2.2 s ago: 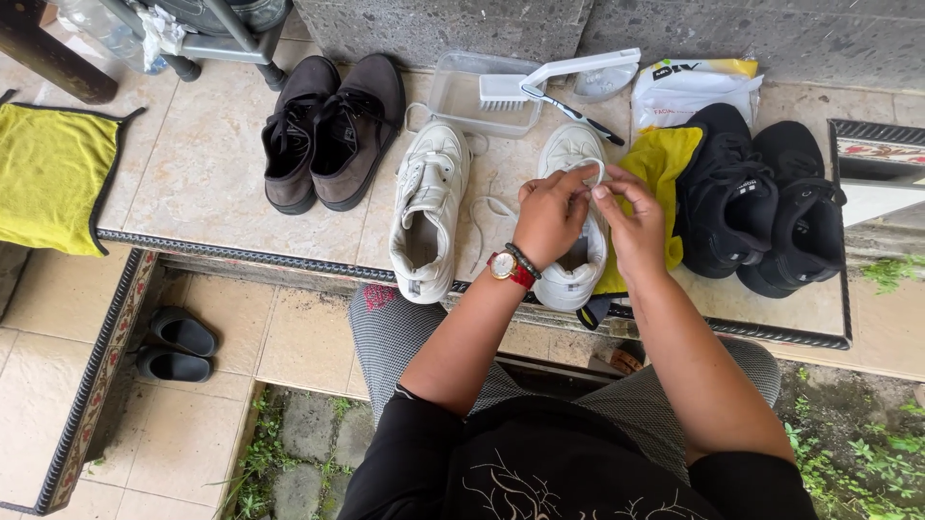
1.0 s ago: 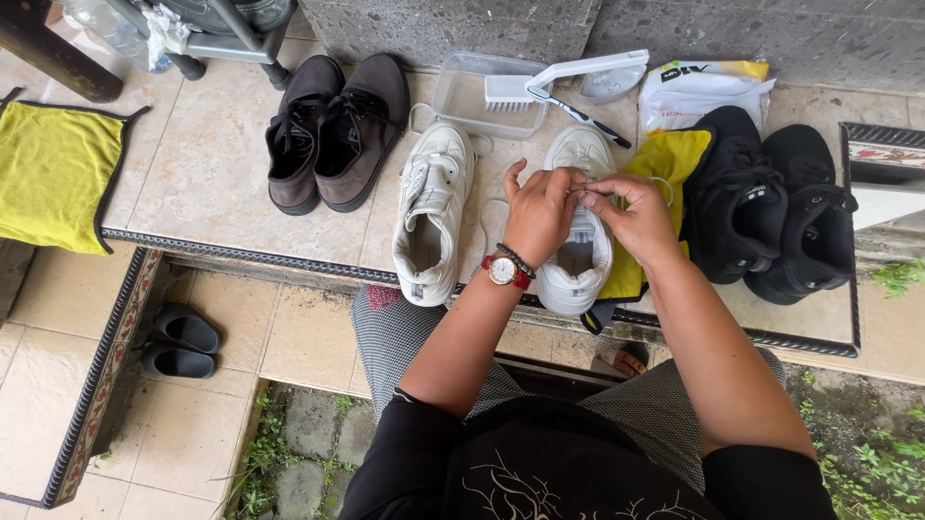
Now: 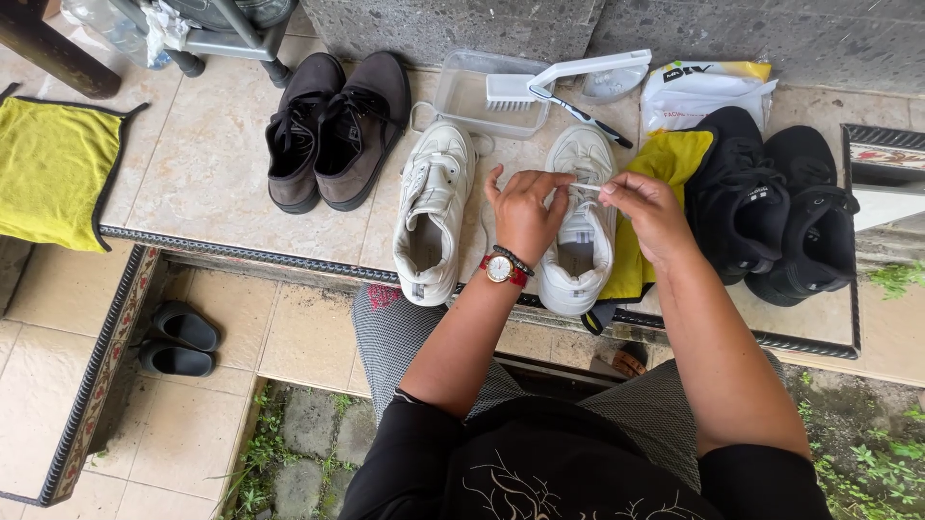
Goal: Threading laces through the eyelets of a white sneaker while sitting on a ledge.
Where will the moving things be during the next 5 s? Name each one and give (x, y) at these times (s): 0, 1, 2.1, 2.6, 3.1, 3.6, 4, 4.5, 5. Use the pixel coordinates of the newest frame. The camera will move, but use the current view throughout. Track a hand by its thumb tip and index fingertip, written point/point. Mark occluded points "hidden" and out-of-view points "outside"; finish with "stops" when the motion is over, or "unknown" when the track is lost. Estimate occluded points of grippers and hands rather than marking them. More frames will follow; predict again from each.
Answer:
left hand: (562, 187)/(569, 183) (576, 176)/(582, 176) (570, 177)/(572, 171) (561, 184)/(563, 180) (586, 215)/(592, 209) (588, 219)/(589, 210) stops
right hand: (602, 187)/(600, 194) (604, 188)/(604, 195) (617, 185)/(613, 177) (576, 228)/(613, 195) (605, 212)/(609, 205) (611, 215)/(613, 208) (612, 213)/(612, 208) (611, 213)/(614, 206) (611, 206)/(610, 201)

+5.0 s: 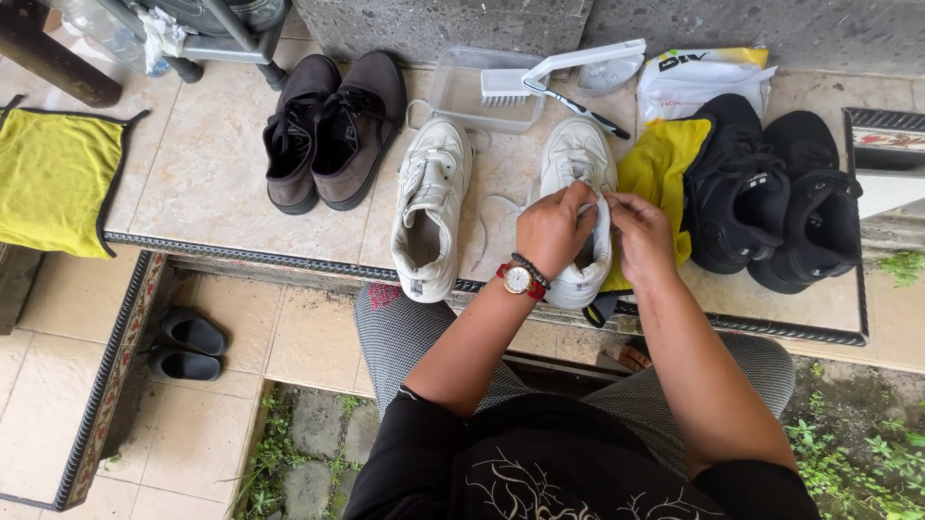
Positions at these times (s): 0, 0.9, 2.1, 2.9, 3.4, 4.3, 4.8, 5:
white shoelace: (594, 191) (581, 191) (590, 189) (579, 185) stops
left hand: (590, 213)/(587, 203) (521, 178)/(528, 167) (569, 224)/(557, 180) (553, 211)/(563, 207) (571, 227)/(576, 216) (566, 217)/(561, 200) (574, 219)/(551, 200) (576, 216)/(554, 196)
right hand: (607, 200)/(606, 194) (665, 185)/(666, 185) (645, 191)/(641, 192) (585, 233)/(614, 191) (593, 224)/(614, 196) (594, 209)/(606, 187) (613, 208)/(606, 189) (611, 203)/(606, 193)

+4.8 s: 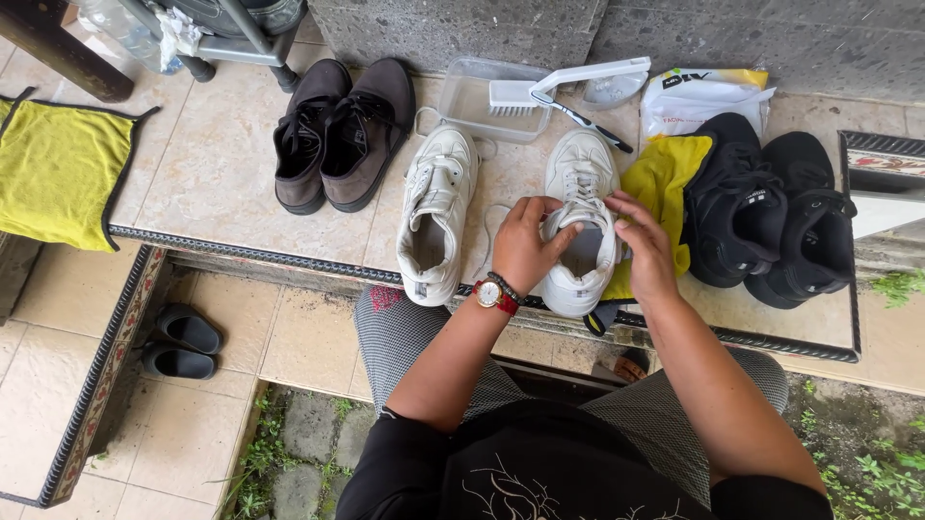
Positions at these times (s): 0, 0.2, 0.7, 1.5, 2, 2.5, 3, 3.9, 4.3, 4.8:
white shoelace: (582, 188) (587, 191) (586, 194) (583, 198) (609, 204) (628, 148) (629, 143) (615, 157) (607, 167) (594, 158)
left hand: (578, 227)/(555, 207) (580, 224)/(559, 203) (578, 228)/(556, 210) (563, 222)/(550, 221) (542, 157)/(560, 172) (598, 134)/(632, 105) (622, 157)/(614, 159) (610, 122)/(615, 124) (616, 100)/(624, 132) (551, 85)/(578, 138)
right hand: (617, 217)/(610, 199) (614, 213)/(610, 203) (626, 219)/(622, 228) (597, 232)/(613, 223) (676, 176)/(672, 193) (669, 119)/(646, 124) (646, 122)/(631, 115) (658, 137)/(660, 128) (601, 178)/(601, 164) (617, 172)/(632, 164)

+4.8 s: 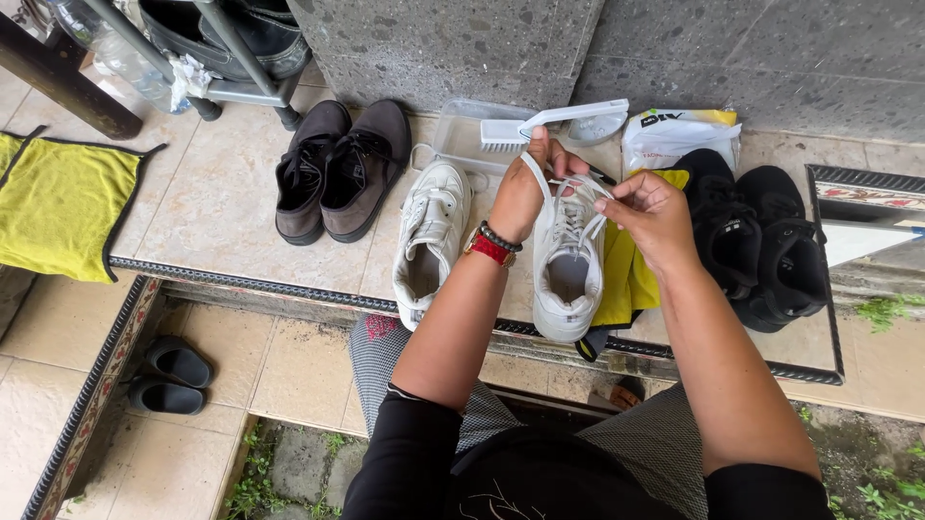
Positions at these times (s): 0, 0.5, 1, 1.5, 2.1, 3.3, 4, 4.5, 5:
white shoelace: (578, 192) (578, 203) (570, 229) (568, 230) (570, 237) (571, 239) (576, 233) (596, 223) (583, 227)
left hand: (536, 127)/(563, 174) (485, 148)/(500, 188) (468, 235)/(491, 214) (546, 244)/(544, 243) (528, 242)/(526, 232) (541, 239)/(539, 239) (565, 199)/(576, 212) (596, 225)/(595, 218) (581, 214)/(588, 215)
right hand: (601, 205)/(614, 197) (670, 189)/(686, 185) (630, 221)/(639, 198) (592, 234)/(588, 232) (622, 244)/(622, 234) (603, 241)/(601, 245) (607, 209)/(609, 204) (601, 204)/(601, 196) (585, 219)/(593, 204)

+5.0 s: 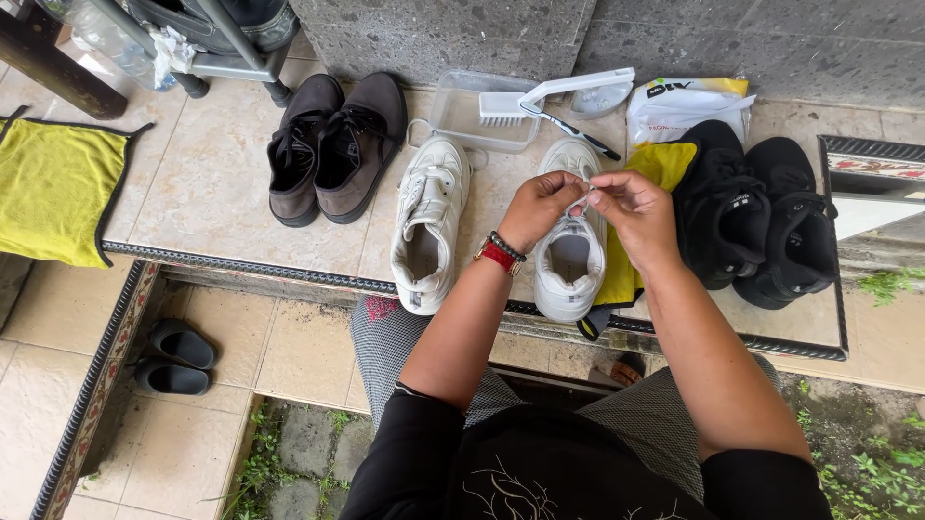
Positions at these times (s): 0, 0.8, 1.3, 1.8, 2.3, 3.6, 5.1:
white shoelace: (582, 201) (578, 209) (576, 203) (569, 207) (576, 208) (574, 203) (570, 217)
left hand: (581, 187)/(589, 188) (570, 201)/(575, 200) (573, 207)/(568, 201) (536, 214)/(534, 212) (542, 212)/(540, 205) (528, 212)/(530, 209) (407, 229)/(413, 191)
right hand: (585, 192)/(593, 177) (590, 207)/(585, 206) (593, 201)/(588, 197) (602, 215)/(601, 210) (615, 216)/(616, 201) (618, 217)/(621, 208) (590, 240)/(594, 221)

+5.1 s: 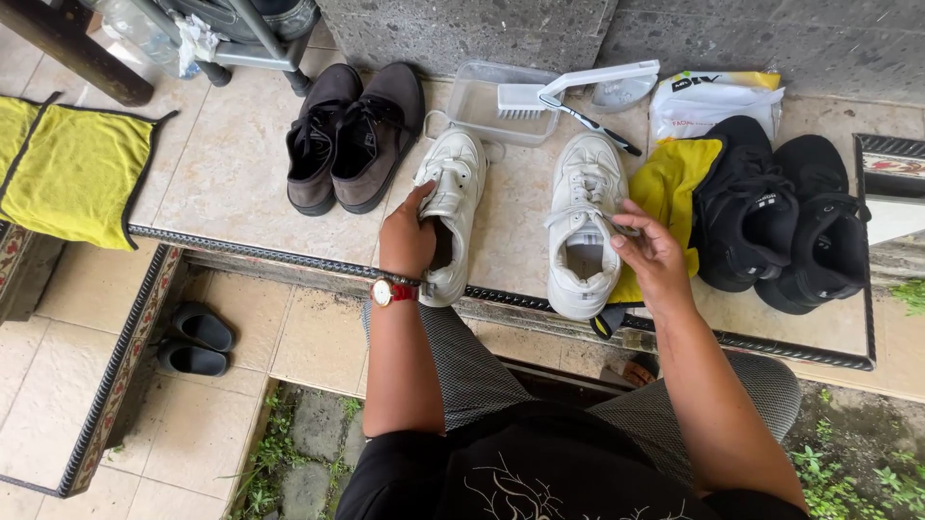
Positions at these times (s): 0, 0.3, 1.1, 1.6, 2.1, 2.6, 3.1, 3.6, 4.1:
white sneaker: (587, 225) (588, 224) (605, 232) (617, 225) stops
white sneaker: (448, 215) (460, 225) (505, 236) (505, 236) (506, 238) (514, 245) stops
long white shoelace: (488, 150) (488, 150) (455, 152) (444, 149) (469, 204) (539, 205) (618, 196) (589, 223) (591, 185)
left hand: (424, 223)/(431, 184) (427, 226)/(434, 192) (450, 184)/(448, 160) (438, 154)/(436, 154) (520, 257)/(487, 209) (539, 206)/(539, 197) (585, 189)/(595, 182) (570, 178)/(577, 172) (569, 178)/(566, 173)
right hand: (610, 239)/(615, 219) (600, 244)/(611, 218) (640, 251)/(645, 227) (658, 242)/(664, 227) (648, 245)/(654, 224) (658, 231)/(660, 199) (628, 197)/(627, 190) (621, 216)/(640, 161) (640, 196)/(622, 209)

